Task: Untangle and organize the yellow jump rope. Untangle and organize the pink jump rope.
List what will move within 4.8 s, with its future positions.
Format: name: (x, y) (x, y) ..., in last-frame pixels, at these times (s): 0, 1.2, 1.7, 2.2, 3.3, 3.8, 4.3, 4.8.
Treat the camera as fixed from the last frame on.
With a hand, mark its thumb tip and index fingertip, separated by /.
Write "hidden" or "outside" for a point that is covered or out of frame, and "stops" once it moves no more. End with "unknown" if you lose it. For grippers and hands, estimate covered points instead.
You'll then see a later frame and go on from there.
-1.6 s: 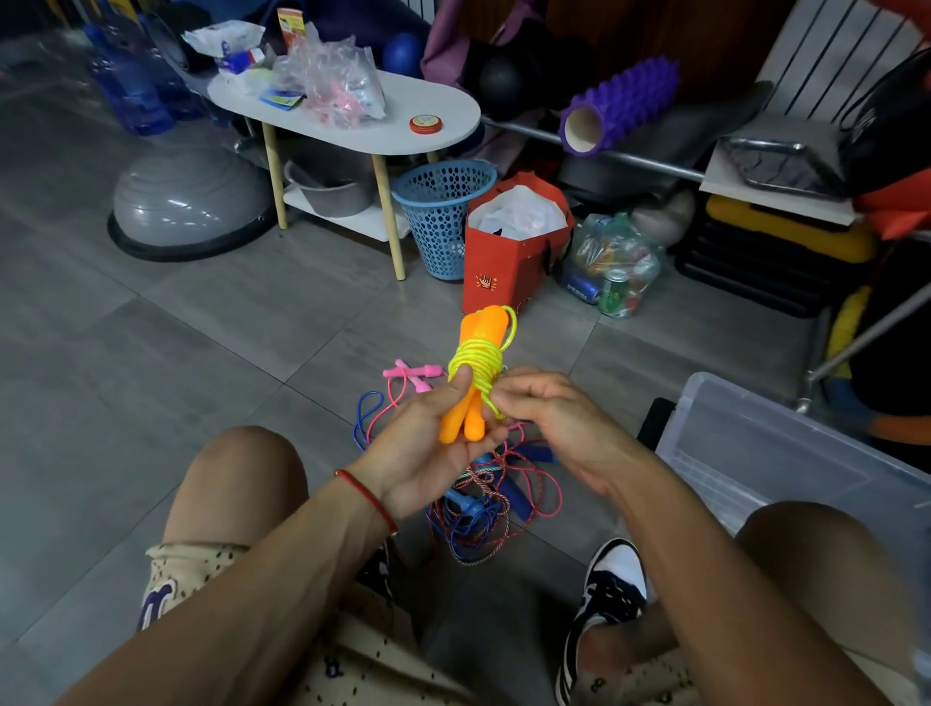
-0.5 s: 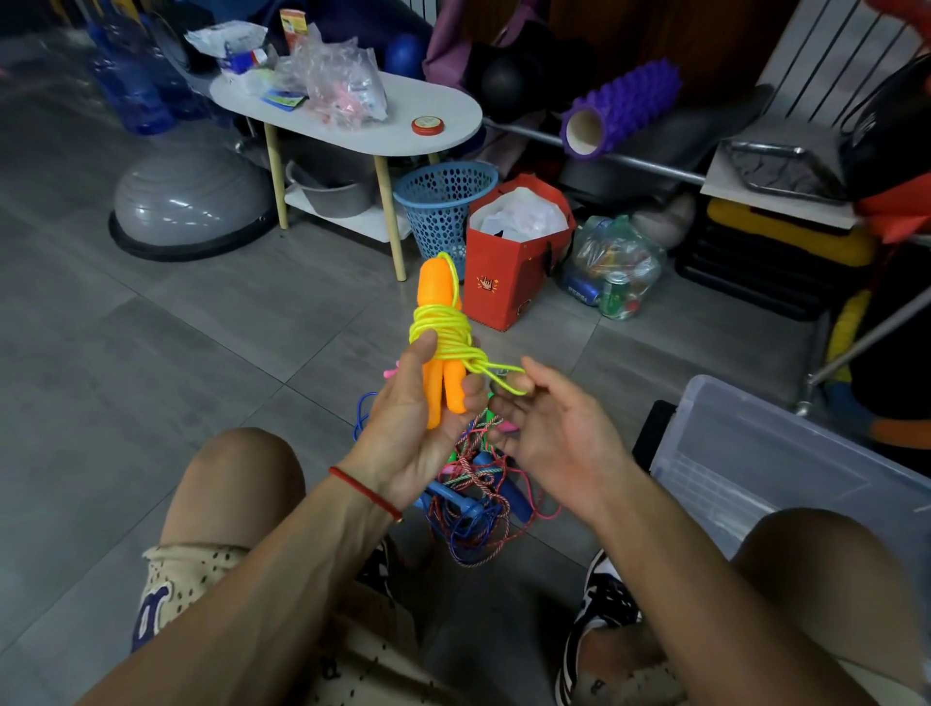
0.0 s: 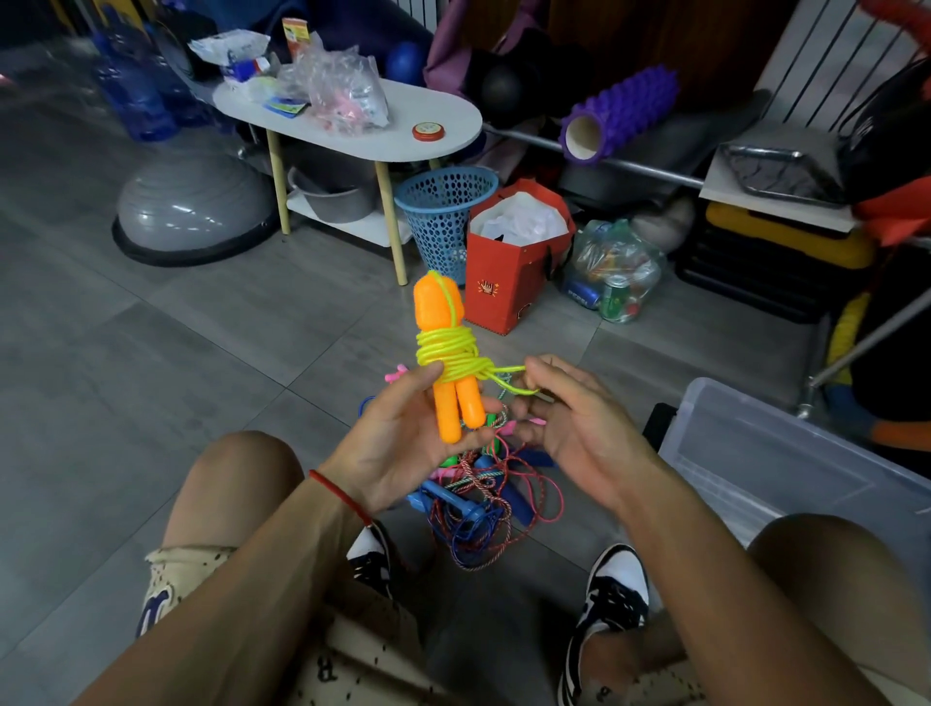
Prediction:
yellow jump rope with orange handles: (448, 354) (423, 370) (425, 367) (446, 375) (575, 359) (596, 399) (597, 406) (595, 408)
left hand: (459, 365)/(486, 366) (451, 361)/(458, 372) (449, 361)/(463, 375) (458, 365)/(488, 382) (557, 346)/(546, 358) (532, 388)/(524, 380) (524, 403)/(515, 397) (497, 403)/(475, 420)
right hand: (520, 367)/(519, 381) (475, 437)/(478, 453) (475, 430)/(473, 434) (486, 408)/(481, 406) (571, 363)/(568, 362) (591, 404)/(586, 396) (596, 413)/(602, 424) (521, 459)/(517, 448)

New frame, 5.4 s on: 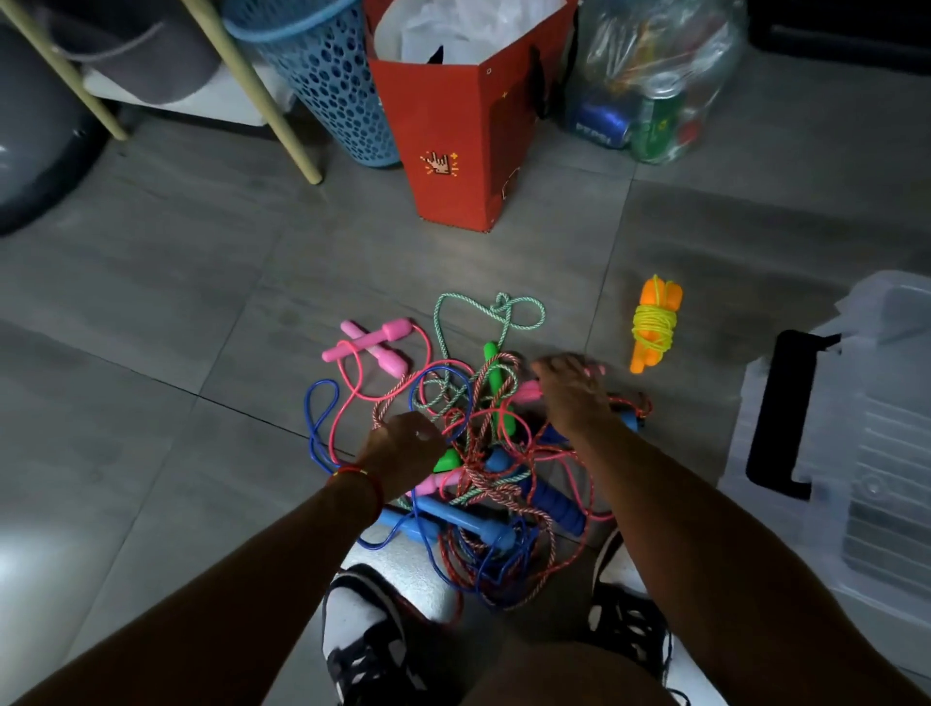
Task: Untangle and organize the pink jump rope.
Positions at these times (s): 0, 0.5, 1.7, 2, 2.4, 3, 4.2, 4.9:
pink jump rope: (525, 393) (544, 345) (527, 485) (569, 502) (769, 424) (404, 639) (635, 697) outside
left hand: (437, 438)/(444, 439) (462, 415)/(455, 387) (373, 681)/(375, 628) (406, 702)/(366, 689) (187, 559)/(201, 588) unknown
right hand: (559, 396)/(541, 362) (547, 378)/(546, 359) (518, 675)/(389, 557) outside/(480, 673) (787, 559)/(778, 485) outside unknown

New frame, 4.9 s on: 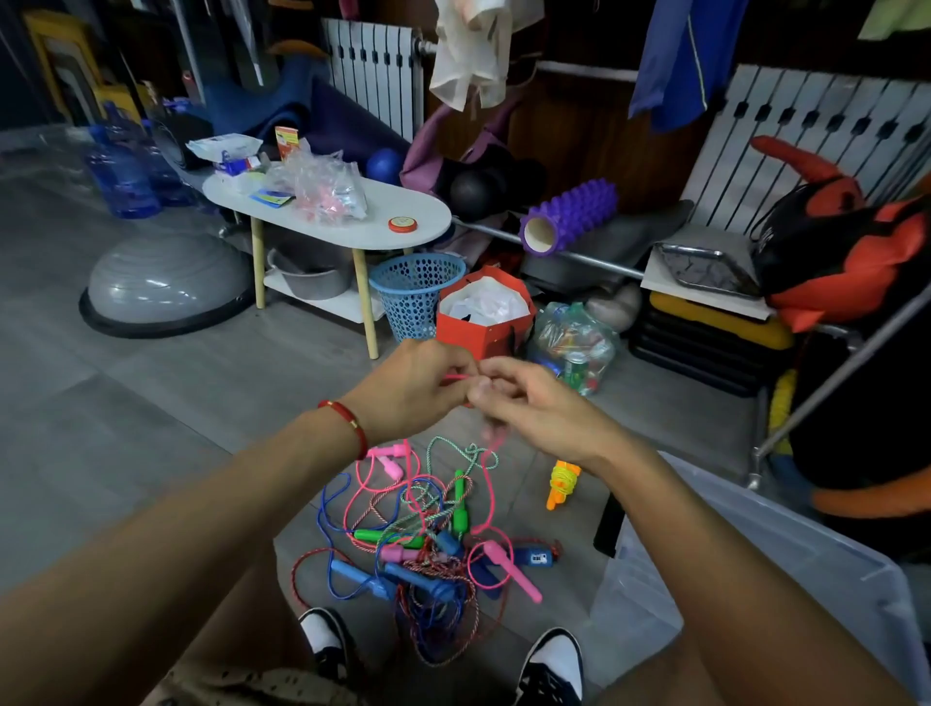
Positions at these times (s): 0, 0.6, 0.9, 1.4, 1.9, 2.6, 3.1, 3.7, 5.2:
pink jump rope: (484, 451) (518, 397) (499, 470) (531, 434) (511, 357) (496, 372) (514, 417) (540, 367) (494, 451)
left hand: (485, 384)/(470, 393) (455, 415)/(428, 435) (493, 409)/(464, 417) (437, 422)/(416, 446) (435, 424)/(403, 445) (454, 422)/(424, 438) (490, 398)/(475, 407) (439, 447)/(428, 465) (416, 554)/(414, 532)
right hand: (468, 399)/(460, 389) (549, 436)/(536, 415) (472, 417)/(477, 441) (569, 404)/(568, 370) (558, 316)/(554, 364) (519, 349)/(506, 387) (495, 429)/(472, 390) (632, 276)/(625, 326) (525, 364)/(532, 392)

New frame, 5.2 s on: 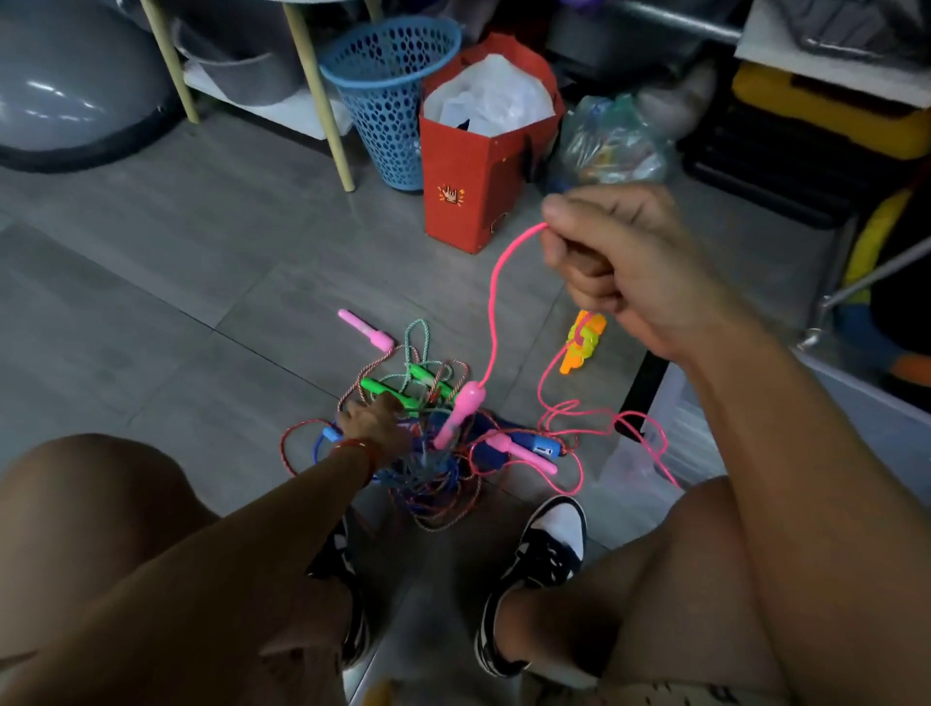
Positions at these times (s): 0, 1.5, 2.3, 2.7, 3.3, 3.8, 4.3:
pink jump rope: (487, 364) (464, 370) (466, 347) (372, 151) (257, 253) (300, 302) (241, 191)
green jump rope: (412, 384) (409, 378) (389, 435) stops
left hand: (405, 441)/(402, 414) (451, 350)/(447, 350) (482, 346)/(498, 340) (313, 198)/(353, 201) (232, 388)/(240, 356) (286, 125)/(282, 215) outside
right hand: (547, 206)/(557, 261) (490, 434)/(508, 421) (483, 291)/(477, 314) (444, 260)/(441, 157) (430, 21)/(451, 118) (205, 58)/(319, 139) (507, 264)/(547, 305)

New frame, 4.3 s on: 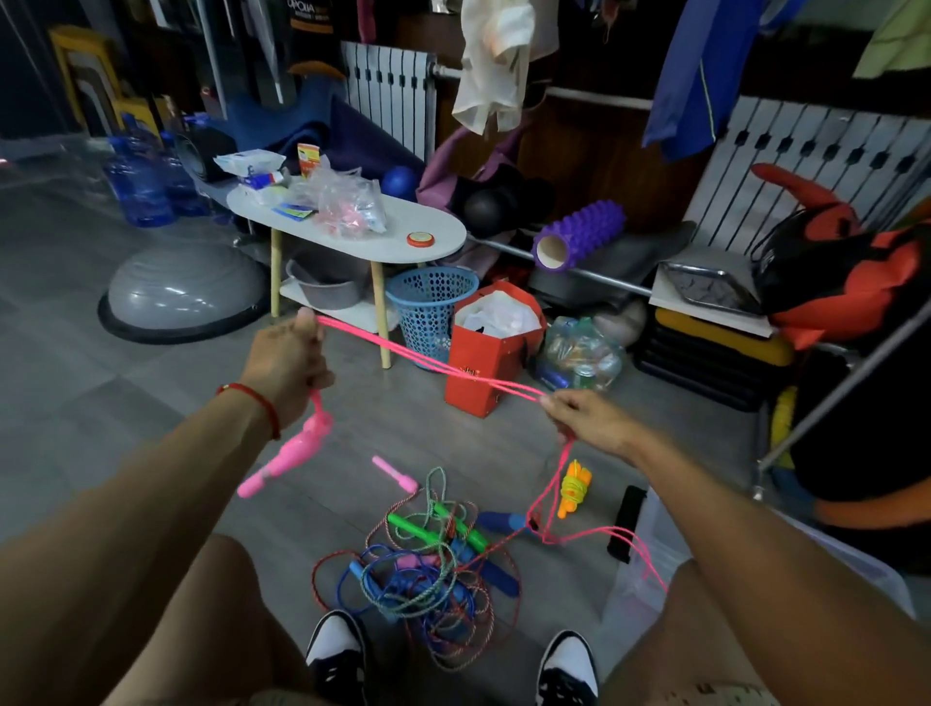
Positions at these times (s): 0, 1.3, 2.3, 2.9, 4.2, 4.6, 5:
pink jump rope: (415, 360) (404, 422) (464, 450) (410, 407) (473, 484) (485, 518) (475, 515)
red patterned jump rope with blue handles: (500, 539) (500, 539) (500, 539) (502, 541) (524, 544) (547, 530) (507, 485)
left hand: (315, 315)/(316, 336) (325, 333)/(336, 364) (466, 387)/(457, 424) (413, 368)/(398, 385) (474, 496)/(475, 494) (484, 520)/(479, 519) (474, 526)/(471, 524)
right hand: (535, 402)/(558, 424) (522, 394)/(541, 413) (457, 408)/(463, 425) (509, 482)/(514, 501) (505, 502)/(519, 504) (524, 477)/(545, 473) (521, 440)/(525, 454)

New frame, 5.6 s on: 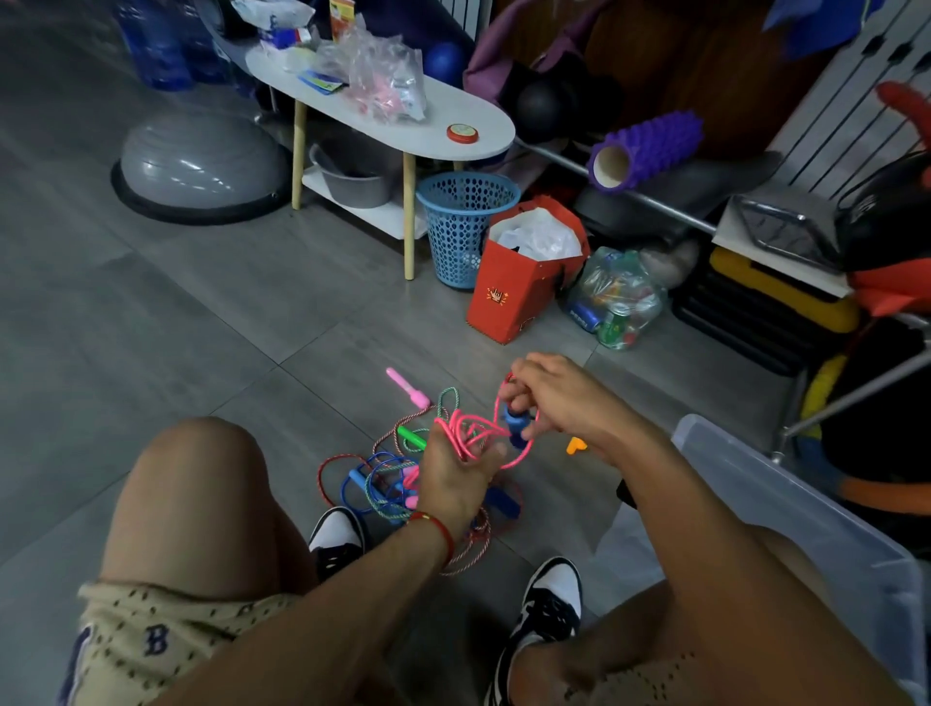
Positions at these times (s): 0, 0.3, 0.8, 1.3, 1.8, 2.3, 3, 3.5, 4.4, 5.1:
pink jump rope: (477, 437) (478, 435) (447, 464) (430, 446) (453, 362) (481, 335) (511, 324) (495, 408) (462, 370) (444, 359)
red patterned jump rope with blue handles: (518, 422) (519, 405) (533, 382) (571, 432) (558, 528) stops
left hand: (506, 445)/(484, 433) (514, 436)/(500, 431) (449, 474)/(430, 460) (445, 367)/(436, 391) (494, 288)/(481, 316) (491, 276)/(469, 313) (500, 357)/(475, 368) (517, 408)/(520, 408) (489, 388)/(459, 432) (479, 389)/(465, 411)
right hand: (518, 369)/(509, 389) (546, 356)/(541, 375) (620, 327)/(616, 348) (569, 387)/(564, 410) (508, 371)/(493, 353) (540, 359)/(548, 308) (533, 296)/(536, 327) (553, 276)/(552, 313) (575, 270)/(555, 295) (554, 332)/(544, 365)

